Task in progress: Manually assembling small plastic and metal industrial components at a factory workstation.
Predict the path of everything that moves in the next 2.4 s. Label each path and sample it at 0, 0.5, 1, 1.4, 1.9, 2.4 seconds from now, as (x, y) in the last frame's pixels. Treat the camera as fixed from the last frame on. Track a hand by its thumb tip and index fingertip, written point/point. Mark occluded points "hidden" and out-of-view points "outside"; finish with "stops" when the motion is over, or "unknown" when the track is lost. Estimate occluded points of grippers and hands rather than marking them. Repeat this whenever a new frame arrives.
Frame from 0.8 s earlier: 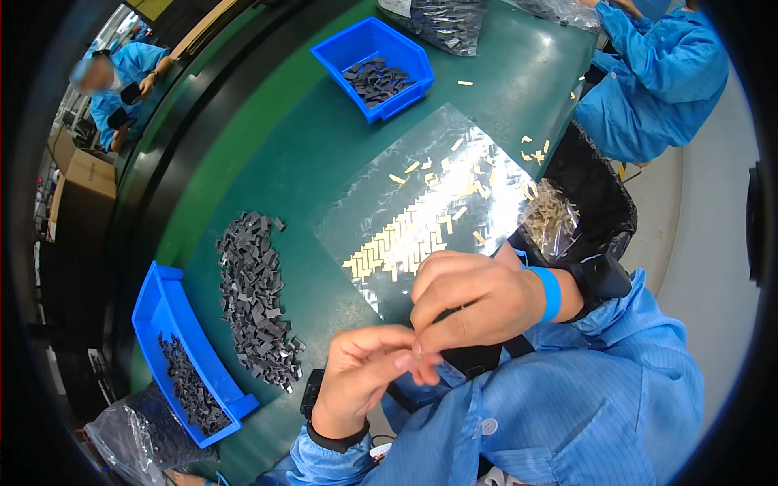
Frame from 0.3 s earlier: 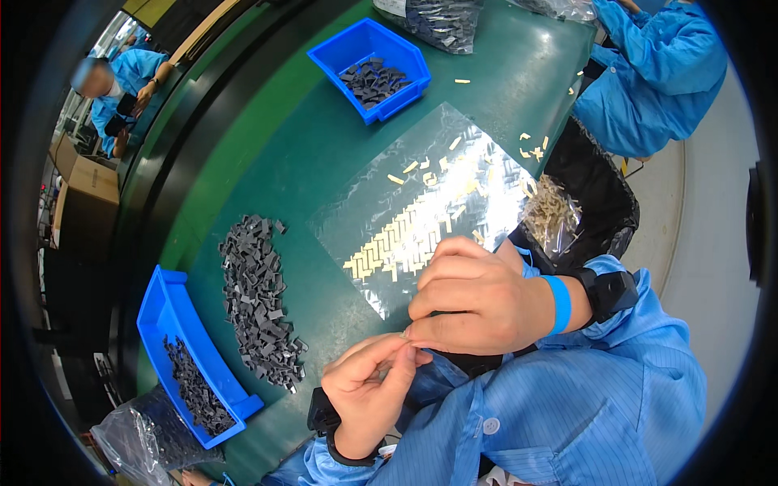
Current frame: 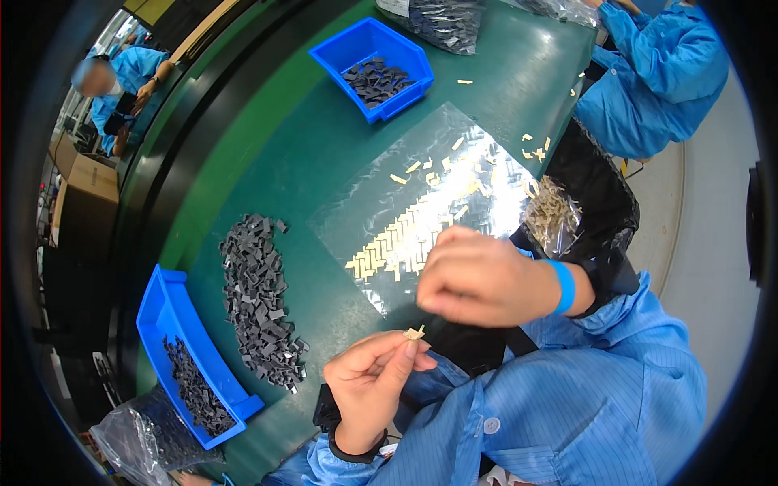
small dark component with yellow adhesive tape: (415, 334) (408, 336) (410, 337) (387, 327) (397, 330) (391, 325)
left hand: (412, 346)/(413, 333) (408, 345)/(412, 336) (406, 350)/(415, 342) (389, 339)/(397, 329) (390, 339)/(388, 322) (392, 337)/(387, 324)
right hand: (429, 307)/(430, 301) (434, 338)/(420, 328) (452, 218)/(445, 208) (429, 242)/(433, 229) (410, 334)/(419, 328) (403, 338)/(402, 332)

